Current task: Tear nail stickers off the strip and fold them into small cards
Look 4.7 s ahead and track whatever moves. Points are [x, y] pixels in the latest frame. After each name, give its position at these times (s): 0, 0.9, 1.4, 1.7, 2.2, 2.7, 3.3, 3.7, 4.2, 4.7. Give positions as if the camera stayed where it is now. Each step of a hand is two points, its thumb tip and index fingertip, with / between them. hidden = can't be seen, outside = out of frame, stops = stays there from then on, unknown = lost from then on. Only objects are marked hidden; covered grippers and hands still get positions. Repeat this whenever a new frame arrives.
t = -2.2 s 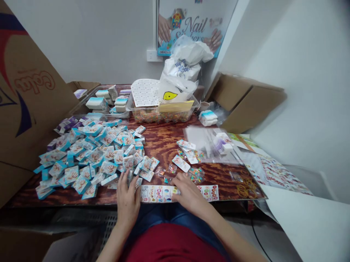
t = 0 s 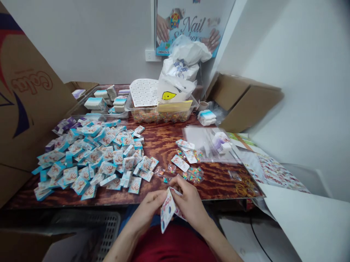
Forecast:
nail sticker strip: [168, 209] [168, 191] [161, 181] [156, 175] [149, 165] [150, 164] [152, 164] [161, 166] [163, 172] [163, 170]
small packet of colorful beads: [172, 168] [172, 168] [172, 168] [172, 168] [172, 168] [172, 168] [173, 165] [167, 167] [166, 173] hidden
right hand: [170, 190]/[169, 191] [163, 196]/[166, 196] unknown

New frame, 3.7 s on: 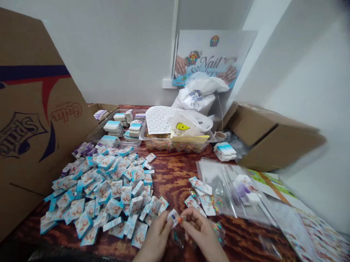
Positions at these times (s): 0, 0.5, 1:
nail sticker strip: [173, 218] [175, 226] [176, 225]
small packet of colorful beads: [180, 219] [179, 227] hidden
left hand: [175, 218]/[175, 227] [178, 236]/[183, 226] [179, 231]/[181, 235]
right hand: [181, 219]/[181, 220] [176, 228]/[177, 228] [176, 231]/[176, 230]

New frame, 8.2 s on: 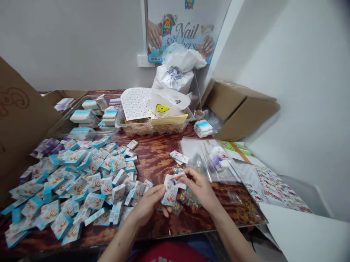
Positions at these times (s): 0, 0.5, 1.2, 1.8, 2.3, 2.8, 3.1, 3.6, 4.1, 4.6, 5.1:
small nail sticker card box: [170, 192] [169, 198] [166, 200] [166, 194] [168, 196] [166, 204] [163, 205] [165, 208] [163, 209] [157, 203] [105, 169]
left hand: [167, 188]/[175, 192] [168, 201]/[169, 205] [167, 201]/[169, 205] [165, 196]/[170, 195] [161, 203]/[162, 187] [161, 205]/[164, 194] [158, 203]/[157, 192] [159, 206]/[159, 189] [160, 207]/[160, 191] [149, 199]/[153, 190] [102, 173]/[94, 163]
right hand: [181, 176]/[181, 180] [172, 188]/[176, 192] [168, 193]/[172, 198] [166, 188]/[164, 186] [168, 196]/[170, 193] [166, 193]/[166, 189] [162, 196]/[161, 201] [163, 195]/[168, 198] [164, 200]/[164, 205] [170, 198]/[167, 197] [195, 192]/[193, 192]

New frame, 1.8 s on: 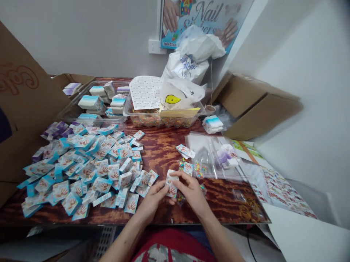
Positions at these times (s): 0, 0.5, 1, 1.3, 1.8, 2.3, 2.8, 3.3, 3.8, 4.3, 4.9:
small nail sticker card box: [172, 184] [173, 186] [171, 193] [168, 195] [170, 197] [168, 198] [162, 192] [112, 156] stops
left hand: [173, 186]/[177, 186] [168, 192]/[169, 178] [167, 194]/[171, 184] [164, 193]/[163, 182] [165, 196]/[165, 179] [166, 196]/[166, 181] [156, 188]/[160, 179] [111, 159]/[103, 148] [155, 187]/[160, 181] [170, 205]/[177, 197] [168, 200]/[173, 195]
right hand: [173, 179]/[171, 177] [175, 187]/[177, 184] [174, 184]/[173, 180] [169, 186]/[168, 191] [170, 185]/[175, 189] [171, 190]/[170, 195] [176, 189]/[173, 187] [202, 185]/[199, 185] [177, 198]/[172, 193] [181, 197]/[178, 190] [186, 190]/[184, 192]

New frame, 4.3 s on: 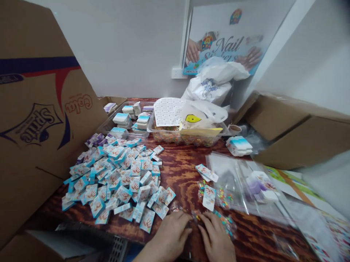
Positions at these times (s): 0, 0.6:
right hand: [200, 224]/[197, 215] [207, 217]/[205, 219]

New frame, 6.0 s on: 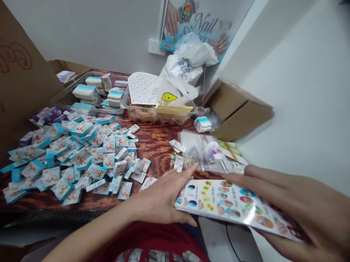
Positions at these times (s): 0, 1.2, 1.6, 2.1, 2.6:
second nail sticker strip: [235, 204] [177, 198] stops
left hand: [197, 228]/[197, 164] [165, 207]/[168, 186] [169, 206]/[167, 186] [171, 198]/[172, 195] [167, 201]/[172, 198]
right hand: [252, 223]/[230, 182] [192, 203]/[186, 183] [189, 193]/[186, 183] stops

